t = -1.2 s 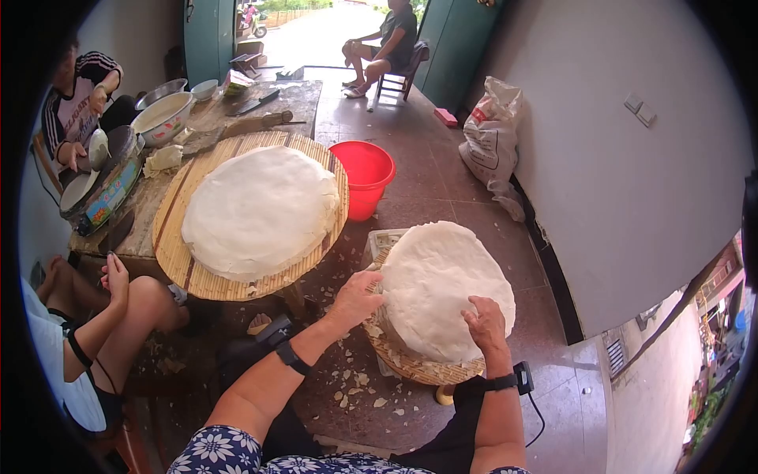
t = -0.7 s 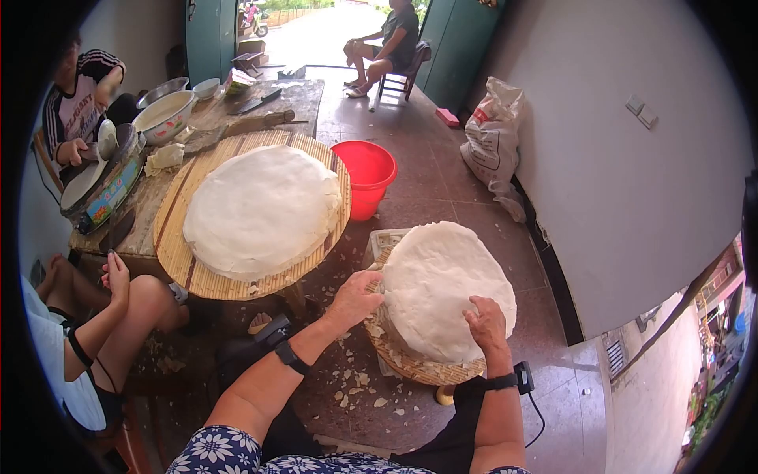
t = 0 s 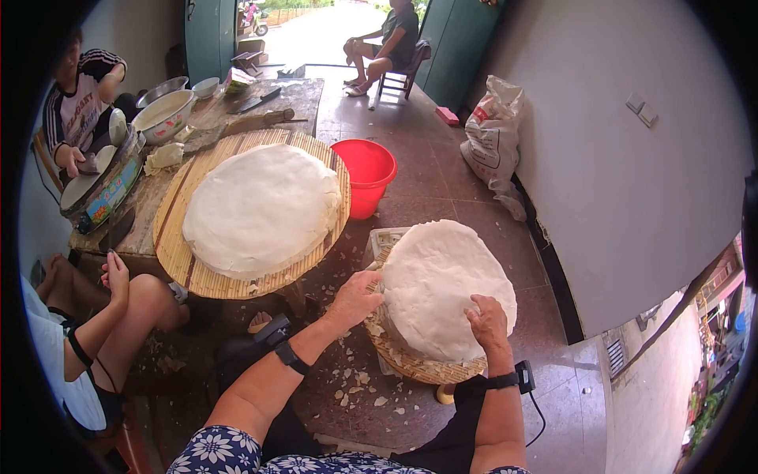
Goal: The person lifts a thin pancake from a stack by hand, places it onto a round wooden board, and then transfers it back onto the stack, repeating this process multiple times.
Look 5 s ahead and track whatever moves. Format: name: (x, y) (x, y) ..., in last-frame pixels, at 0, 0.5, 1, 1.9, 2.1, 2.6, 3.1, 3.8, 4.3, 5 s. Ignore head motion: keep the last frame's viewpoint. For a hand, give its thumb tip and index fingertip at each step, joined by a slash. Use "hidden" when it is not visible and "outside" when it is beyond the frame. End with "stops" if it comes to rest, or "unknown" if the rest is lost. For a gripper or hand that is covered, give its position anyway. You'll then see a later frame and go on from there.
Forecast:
left hand: (381, 299)/(380, 278) (381, 301)/(380, 280) (382, 301)/(381, 280) (384, 302)/(382, 282) (382, 296)/(382, 278) (270, 226)/(267, 208) (186, 229)/(177, 216) (171, 234)/(166, 227) (176, 230)/(172, 223) (194, 226)/(188, 217)

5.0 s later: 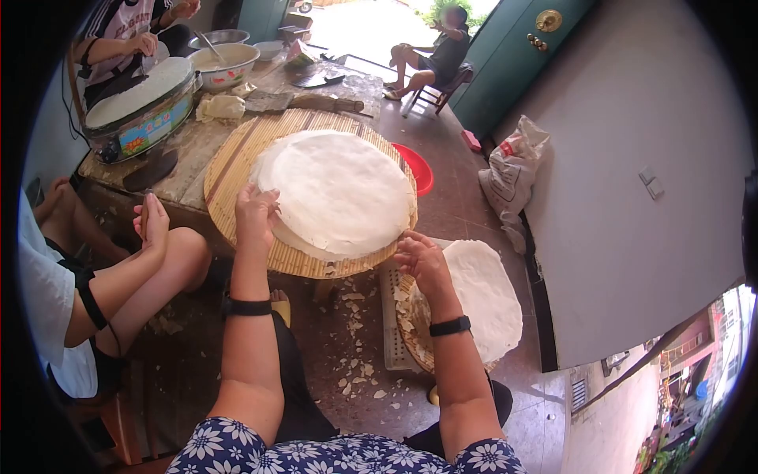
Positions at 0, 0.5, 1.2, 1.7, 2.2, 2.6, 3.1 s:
thin round white pancake: (335, 192) (349, 190) (358, 191) (361, 195) (368, 202) (400, 215) (494, 269)
left hand: (275, 193)/(261, 180) (296, 200)/(290, 184) (323, 214)/(318, 206) (311, 204)/(310, 189) (323, 209)/(318, 188) (361, 220)/(360, 190) (459, 281)/(464, 261)
right hand: (409, 241)/(404, 234) (414, 244)/(403, 241) (424, 235)/(421, 231) (424, 236)/(422, 221) (435, 231)/(434, 223) (469, 239)/(470, 228) (541, 316)/(545, 305)

